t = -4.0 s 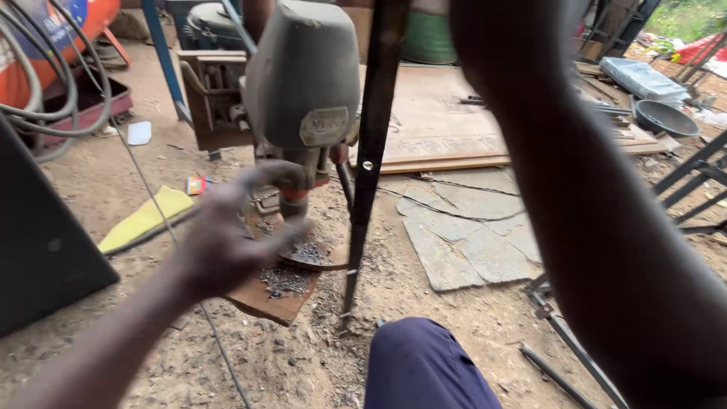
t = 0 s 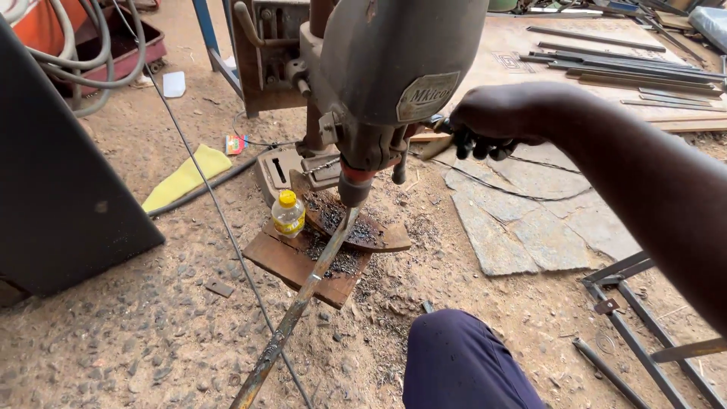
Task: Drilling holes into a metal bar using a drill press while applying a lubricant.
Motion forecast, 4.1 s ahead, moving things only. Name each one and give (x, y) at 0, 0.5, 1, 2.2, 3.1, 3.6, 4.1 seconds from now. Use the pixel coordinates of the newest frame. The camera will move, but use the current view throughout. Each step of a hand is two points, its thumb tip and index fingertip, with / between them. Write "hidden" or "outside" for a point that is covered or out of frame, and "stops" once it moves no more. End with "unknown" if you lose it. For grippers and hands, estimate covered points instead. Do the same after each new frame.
small lubricant bottle with yellow cap: (289, 215) (289, 215) (289, 215) (321, 225) (330, 222) (332, 221) (316, 217)
drill press feed handle: (454, 127) (461, 125) (449, 139) stops
right hand: (453, 122)/(459, 142) (446, 116)/(460, 139) (445, 165)/(449, 177) (443, 172)/(456, 176) stops

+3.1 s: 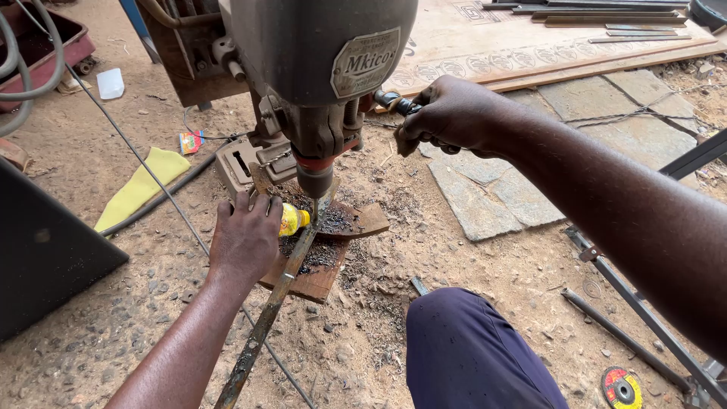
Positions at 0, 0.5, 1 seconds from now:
small lubricant bottle with yellow cap: (285, 219) (287, 217) (268, 216)
left hand: (262, 228)/(269, 197) (265, 226)/(270, 197) (278, 235)/(251, 206)

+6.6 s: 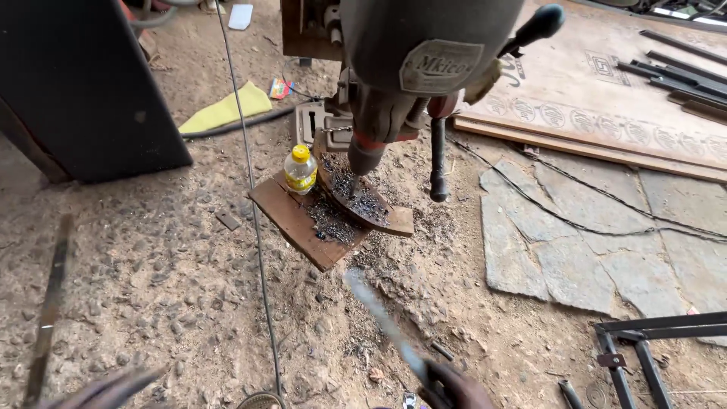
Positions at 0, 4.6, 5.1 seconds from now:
blue-grey flat metal bar with chalk marks: (392, 332) hidden (311, 272)
drill press feed handle: (525, 34) (484, 103) (480, 101)
right hand: (422, 388)/(425, 357) (460, 82)/(465, 118) (466, 115)/(463, 128)

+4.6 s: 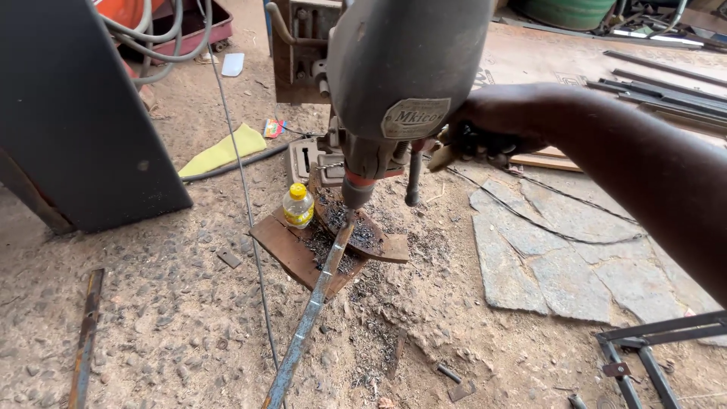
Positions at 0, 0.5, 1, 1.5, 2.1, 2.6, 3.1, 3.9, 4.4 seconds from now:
small lubricant bottle with yellow cap: (298, 207) (298, 207) (298, 207) (298, 207) (298, 217) (321, 221) (322, 222) (317, 224) (297, 212)
drill press feed handle: (463, 134) (467, 135) (459, 152) (448, 165) (450, 162) stops
right hand: (440, 119)/(447, 150) (447, 150)/(446, 162) (449, 176)/(455, 183) (433, 189)/(446, 195) (436, 189)/(451, 190) (437, 185)/(450, 189) (435, 184)/(446, 191) (437, 181)/(445, 187) (439, 181)/(454, 189)

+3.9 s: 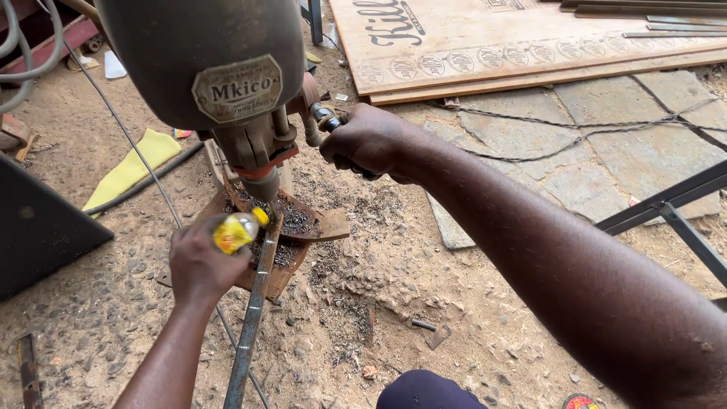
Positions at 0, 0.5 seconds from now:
small lubricant bottle with yellow cap: (236, 232) (213, 225)
left hand: (243, 251)/(220, 220) (235, 235)/(194, 216)

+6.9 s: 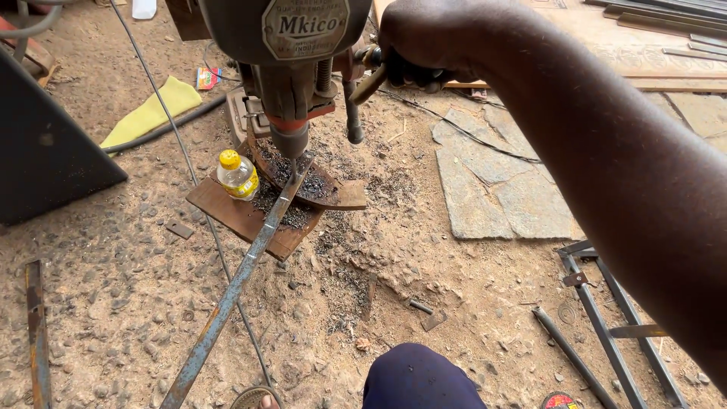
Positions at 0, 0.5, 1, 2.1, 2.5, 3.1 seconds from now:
small lubricant bottle with yellow cap: (237, 176) (237, 176) (237, 176) (238, 172) (253, 174) (263, 176)
drill press feed handle: hidden (386, 63) (380, 78) (378, 85) stops

